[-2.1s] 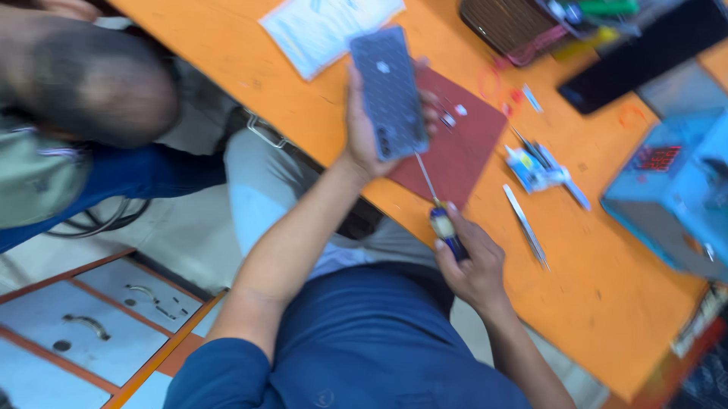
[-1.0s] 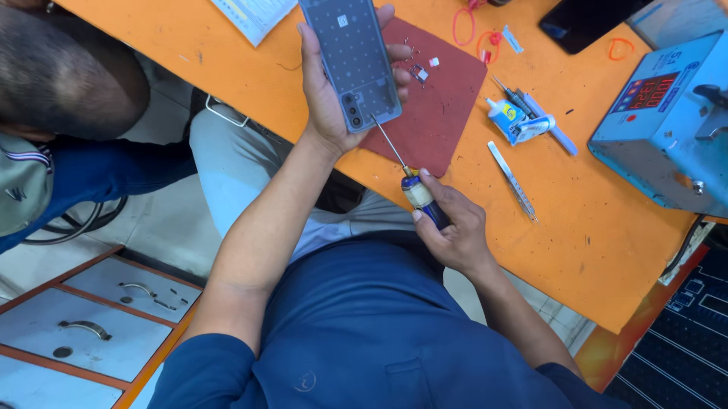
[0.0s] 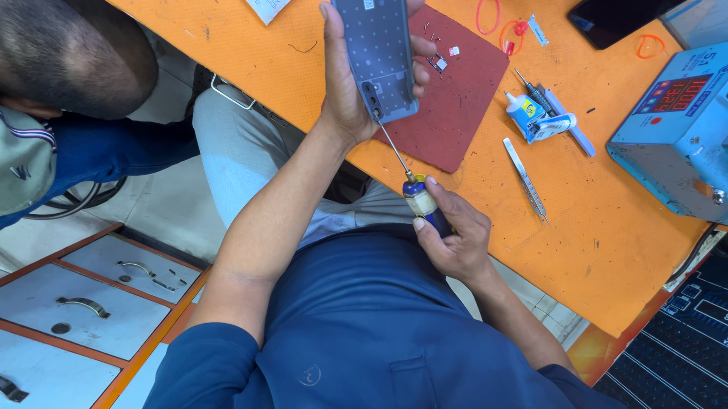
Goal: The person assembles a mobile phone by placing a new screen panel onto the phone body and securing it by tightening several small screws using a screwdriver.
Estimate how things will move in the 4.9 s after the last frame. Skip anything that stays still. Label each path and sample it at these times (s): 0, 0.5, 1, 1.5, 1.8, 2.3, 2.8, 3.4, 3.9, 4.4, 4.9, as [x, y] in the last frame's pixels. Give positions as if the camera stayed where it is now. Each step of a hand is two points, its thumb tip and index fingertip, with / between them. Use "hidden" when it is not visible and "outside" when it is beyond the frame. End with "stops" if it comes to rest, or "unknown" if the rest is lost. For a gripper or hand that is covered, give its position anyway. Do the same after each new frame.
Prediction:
grey-blue phone back cover: [378, 45] [389, 39] [399, 46] [423, 121] [416, 137] [427, 105] [382, 108] stops
blue and yellow screwdriver: [415, 189] [408, 182] [447, 161] [513, 111] [499, 128] [471, 137] [468, 153] [477, 147] [473, 147] [469, 151] [467, 152]
left hand: [320, 18]/[417, 1] [334, 18]/[425, 25] [352, 22]/[435, 28] [425, 103]/[431, 141] [428, 119]/[434, 154] [402, 63]/[431, 24] [387, 10]/[440, 66] [405, 17]/[438, 78] [404, 19]/[439, 77] [399, 18]/[436, 79] [395, 17]/[434, 79]
right hand: [419, 220]/[429, 179] [413, 211]/[420, 170] [445, 197]/[468, 154] [505, 152]/[528, 95] [499, 168]/[520, 113] [461, 168]/[493, 127] [468, 185]/[485, 142] [478, 177]/[489, 136] [477, 178]/[483, 137] [474, 181]/[480, 140] [472, 181]/[477, 140]

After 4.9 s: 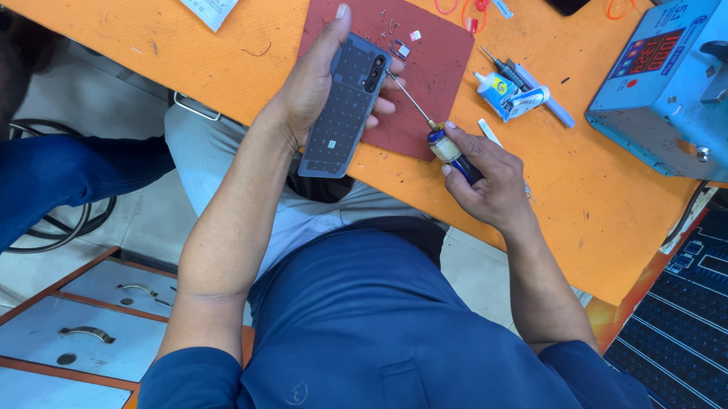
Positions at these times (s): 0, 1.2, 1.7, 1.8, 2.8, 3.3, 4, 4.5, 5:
blue and yellow screwdriver: [439, 139] [439, 142] [436, 148] [435, 148] [439, 142] [435, 146] [428, 159] [430, 173] [437, 173]
right hand: [448, 169]/[447, 126] [448, 170]/[445, 128] [446, 175]/[444, 136] [446, 174]/[443, 136] [447, 171]/[445, 128] [446, 173]/[442, 132] [445, 188]/[434, 149] [447, 199]/[443, 161] [447, 200]/[452, 162]

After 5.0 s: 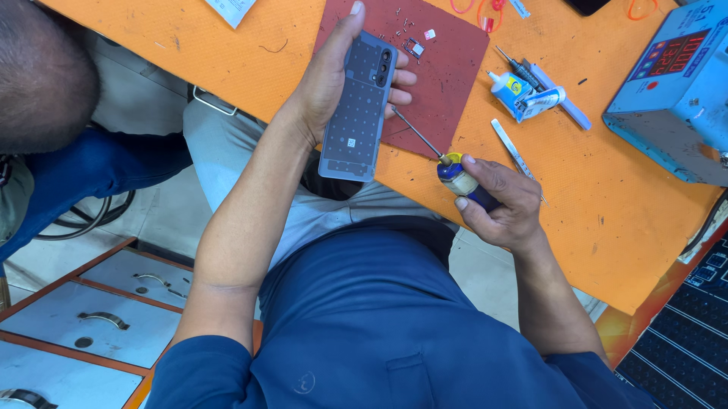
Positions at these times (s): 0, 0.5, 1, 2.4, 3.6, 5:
grey-blue phone back cover: [357, 107] [358, 107] [359, 106] [360, 66] stops
blue and yellow screwdriver: [450, 170] [432, 176] [431, 177] [443, 156] [447, 162] [449, 161]
left hand: [351, 5]/[403, 60] [348, 8]/[403, 60] [345, 8]/[401, 56] outside/[387, 22] outside/[387, 28] outside/[387, 29]
right hand: [460, 198]/[466, 160] [446, 202]/[443, 166] [447, 203]/[443, 166] [460, 182]/[447, 143] [470, 187]/[452, 151] [470, 187]/[455, 151]

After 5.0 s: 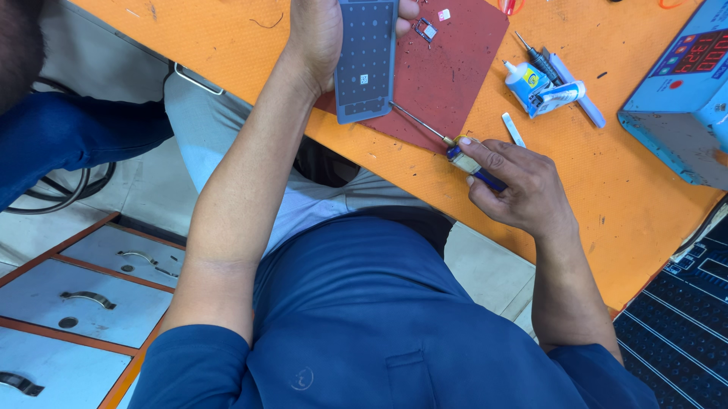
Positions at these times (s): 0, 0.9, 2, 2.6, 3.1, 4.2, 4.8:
grey-blue phone back cover: [366, 43] [364, 43] [364, 45] [397, 52] [418, 44] stops
blue and yellow screwdriver: [456, 151] [455, 154] [454, 155] [480, 137] [402, 144] [390, 144] [387, 145]
lilac-handled craft knife: [577, 93] [577, 93] [577, 93] [577, 93] [577, 93] [609, 76] [452, 104]
left hand: outside/[398, 2] outside outside/[394, 2] outside/[375, 15] [416, 128]/[425, 114] [404, 119]/[414, 113] [409, 140]/[419, 121]
right hand: [477, 179]/[464, 141] [478, 182]/[461, 144] [480, 182]/[459, 146] [472, 173]/[498, 120] [535, 139]/[551, 113] [605, 98]/[601, 79] [463, 116]/[464, 92]

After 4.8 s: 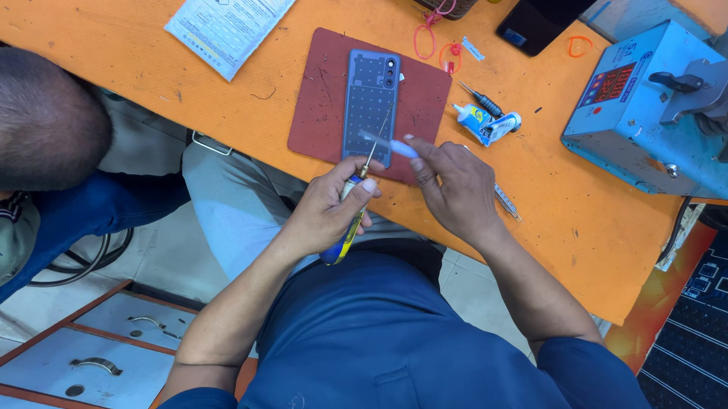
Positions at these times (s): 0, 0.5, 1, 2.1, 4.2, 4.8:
grey-blue phone back cover: [371, 109] [371, 109] [371, 109] [371, 109] [343, 48] [309, 74]
blue and yellow screwdriver: [355, 190] [360, 195] [365, 212] [330, 219] hidden hidden
lilac-handled craft knife: [407, 151] [403, 165] [469, 93] [484, 78] stops
left hand: [371, 184]/[381, 167] [378, 193]/[377, 190] [381, 214]/[380, 212] [332, 215]/[350, 221] [307, 93]/[299, 65] [360, 172]/[355, 143]
right hand: [415, 160]/[414, 141] [412, 174]/[409, 154] [471, 106]/[476, 92] [471, 120]/[468, 112] [711, 156]/outside [601, 180]/[613, 170]

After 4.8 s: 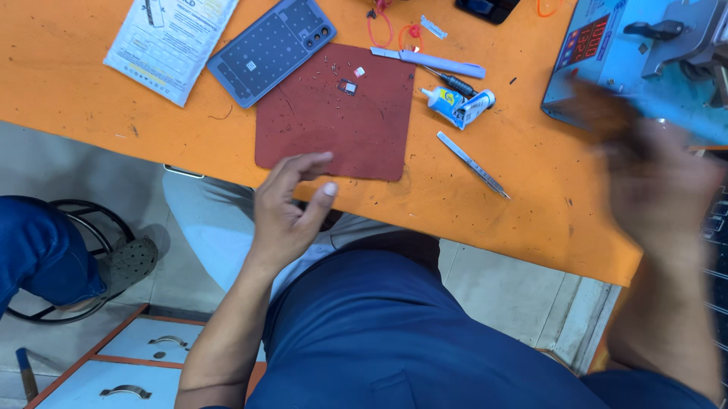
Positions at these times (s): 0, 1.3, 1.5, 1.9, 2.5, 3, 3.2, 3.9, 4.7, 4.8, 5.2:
phone with black HD+ screen panel: [609, 116] [359, 158] [358, 153] stops
left hand: [331, 182]/[322, 153] [353, 195]/[311, 109] [350, 194]/[310, 110] [344, 187]/[316, 112] stops
right hand: [589, 156]/[600, 143] [456, 54]/[455, 52] [419, 135]/[412, 123] [429, 148]/[429, 141] [427, 151]/[424, 144] [422, 152]/[419, 145] [422, 150]/[420, 144] [418, 148]/[421, 148] [414, 148]/[418, 145] stops

